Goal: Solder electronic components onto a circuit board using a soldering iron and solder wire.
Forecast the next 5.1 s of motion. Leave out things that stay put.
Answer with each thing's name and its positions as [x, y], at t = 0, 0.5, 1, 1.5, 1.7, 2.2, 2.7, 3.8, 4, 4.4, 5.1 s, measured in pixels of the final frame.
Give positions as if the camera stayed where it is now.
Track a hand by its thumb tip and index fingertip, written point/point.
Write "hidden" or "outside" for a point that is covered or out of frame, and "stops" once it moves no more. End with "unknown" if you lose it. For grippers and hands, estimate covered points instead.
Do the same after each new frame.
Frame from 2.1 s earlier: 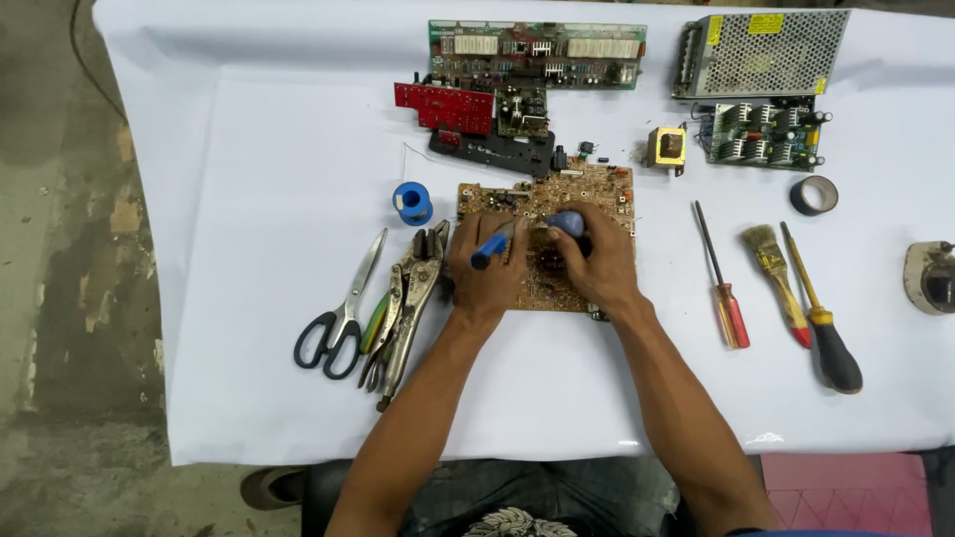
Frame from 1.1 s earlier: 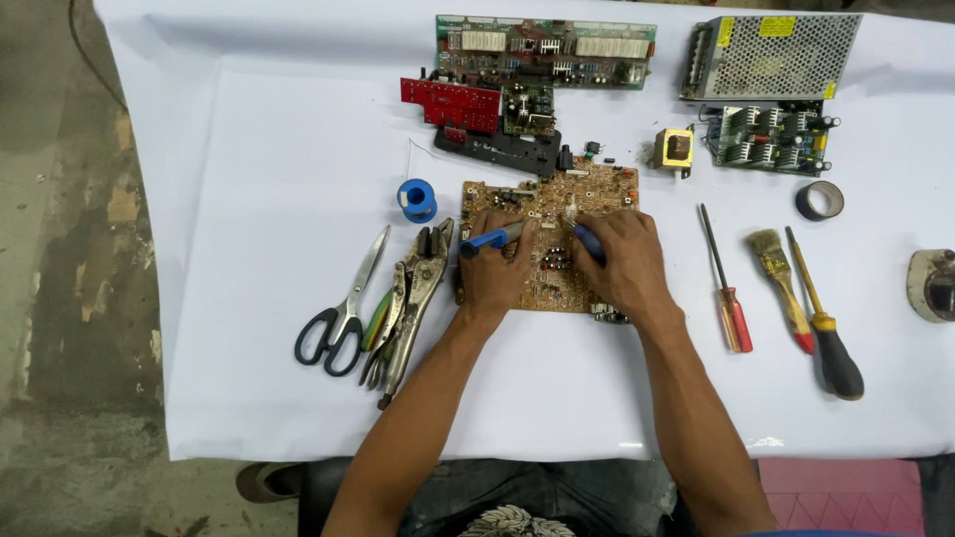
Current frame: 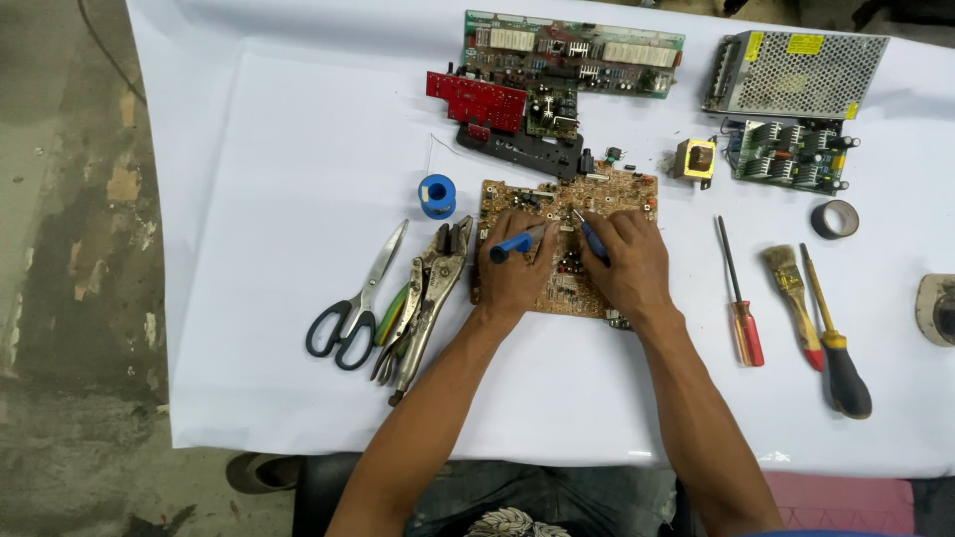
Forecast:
blue and silver desoldering pump: [519, 242] [523, 243] [521, 243] [519, 241] [521, 242] [519, 241] [523, 243] [524, 251] [531, 253] stops
blue-handled soldering iron: [591, 237] [588, 233] [613, 222] [622, 214] [614, 216] [611, 229] [600, 228] [614, 229] [613, 233] [616, 239] [602, 235]
left hand: [553, 223]/[543, 227] [554, 224]/[545, 229] [556, 224]/[545, 231] [555, 223]/[543, 227] [555, 223]/[544, 227] [557, 224]/[544, 228] [556, 221]/[546, 227] [562, 227]/[553, 214] [567, 231]/[556, 218] [564, 229]/[556, 216] [570, 235]/[558, 221]
right hand: [583, 241]/[584, 217] [581, 235]/[583, 212] [595, 223]/[604, 211] [604, 213]/[611, 206] [597, 214]/[604, 207] [592, 229]/[601, 216] [585, 233]/[596, 216] [598, 230]/[604, 216] [599, 236]/[603, 219] [600, 242]/[604, 225] [588, 238]/[594, 221]

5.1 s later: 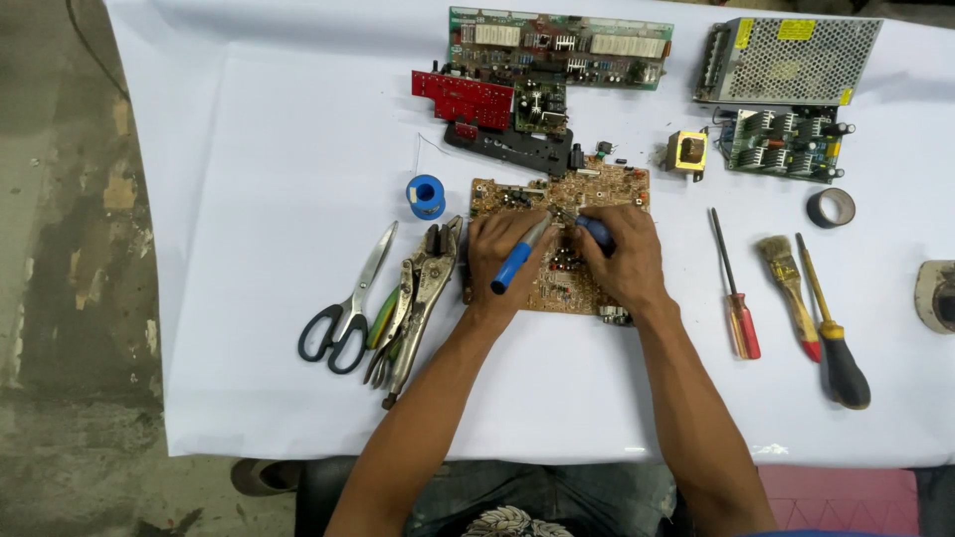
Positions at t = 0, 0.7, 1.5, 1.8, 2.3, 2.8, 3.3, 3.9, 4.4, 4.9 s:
blue-handled soldering iron: [591, 228] [584, 228] [615, 214] [588, 227] [591, 228] [591, 229] [589, 229] [597, 226] [596, 226] [604, 224]
right hand: [577, 231]/[583, 213] [573, 232]/[577, 212] [604, 213]/[607, 194] [576, 234]/[581, 213] [579, 233]/[583, 212] [577, 234]/[582, 213] [577, 235]/[580, 214] [582, 230]/[588, 208] [581, 232]/[585, 209] [587, 227]/[592, 205]

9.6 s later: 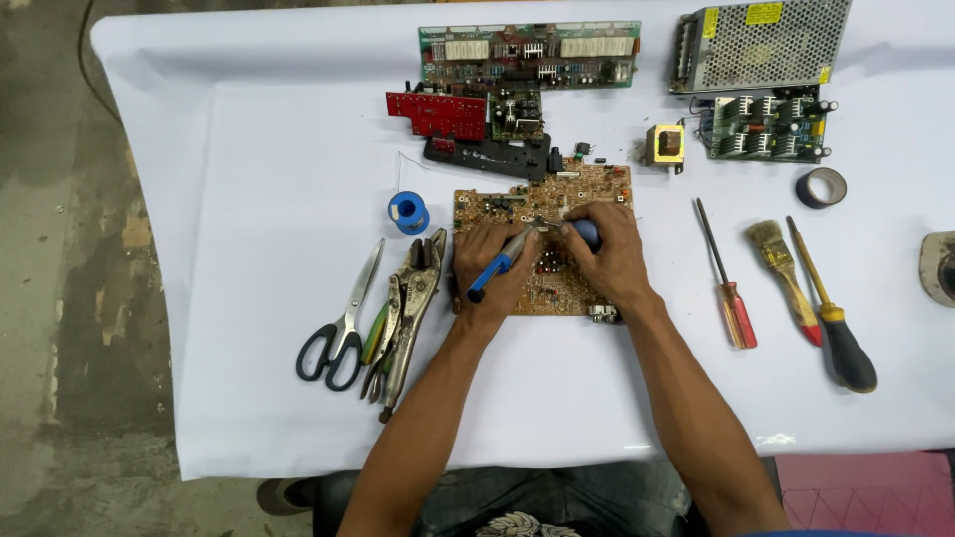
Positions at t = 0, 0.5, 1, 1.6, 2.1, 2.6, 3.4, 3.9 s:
blue and silver desoldering pump: [500, 263] [499, 260] [501, 263] [494, 268] [497, 266] [496, 261] [496, 266] [482, 251]
blue-handled soldering iron: [579, 230] [581, 228] [576, 233] [581, 241] [581, 240] [586, 231] [585, 228] [571, 248]
right hand: [562, 228]/[567, 220] [563, 230]/[569, 218] [559, 235]/[563, 222] [565, 243]/[569, 234] [565, 241]/[570, 231] [568, 232]/[573, 222] [566, 230]/[573, 219] [557, 249]/[560, 238]

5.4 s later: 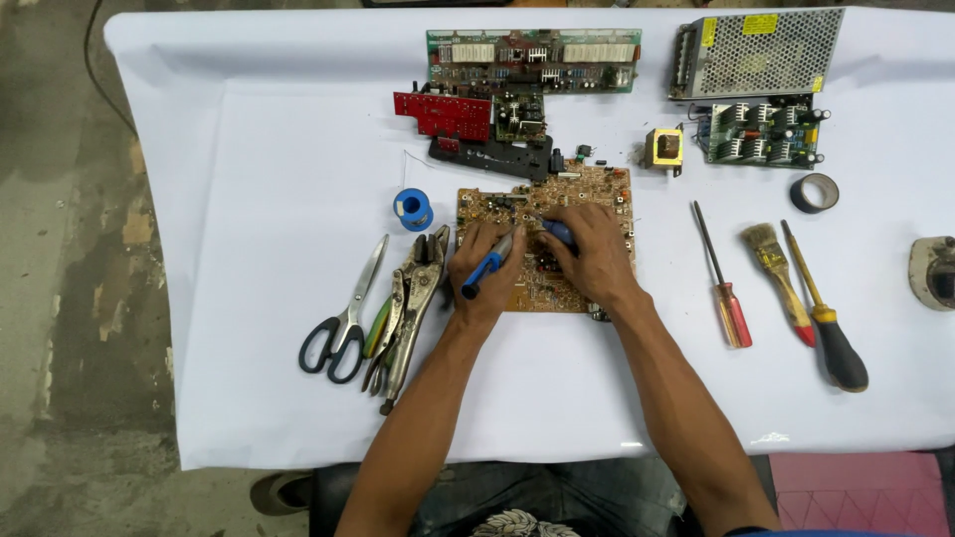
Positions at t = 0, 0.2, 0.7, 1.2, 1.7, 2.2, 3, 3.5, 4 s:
blue and silver desoldering pump: [489, 263] [491, 262] [495, 258] [494, 260] [497, 259] [493, 259] [477, 226] [480, 228] [489, 231]
blue-handled soldering iron: [558, 231] [561, 236] [581, 233] stops
left hand: [518, 227]/[508, 235] [522, 225]/[513, 229] [528, 226]/[517, 231] [529, 228]/[518, 232] [536, 232]/[523, 233] [529, 225]/[517, 225] [535, 215]/[520, 213] [533, 210]/[518, 212] [542, 214]/[526, 215]
right hand: [543, 239]/[545, 216] [548, 241]/[553, 221] [562, 238]/[573, 221] [557, 233]/[567, 221] [562, 232]/[573, 221] [567, 230]/[581, 217] stops

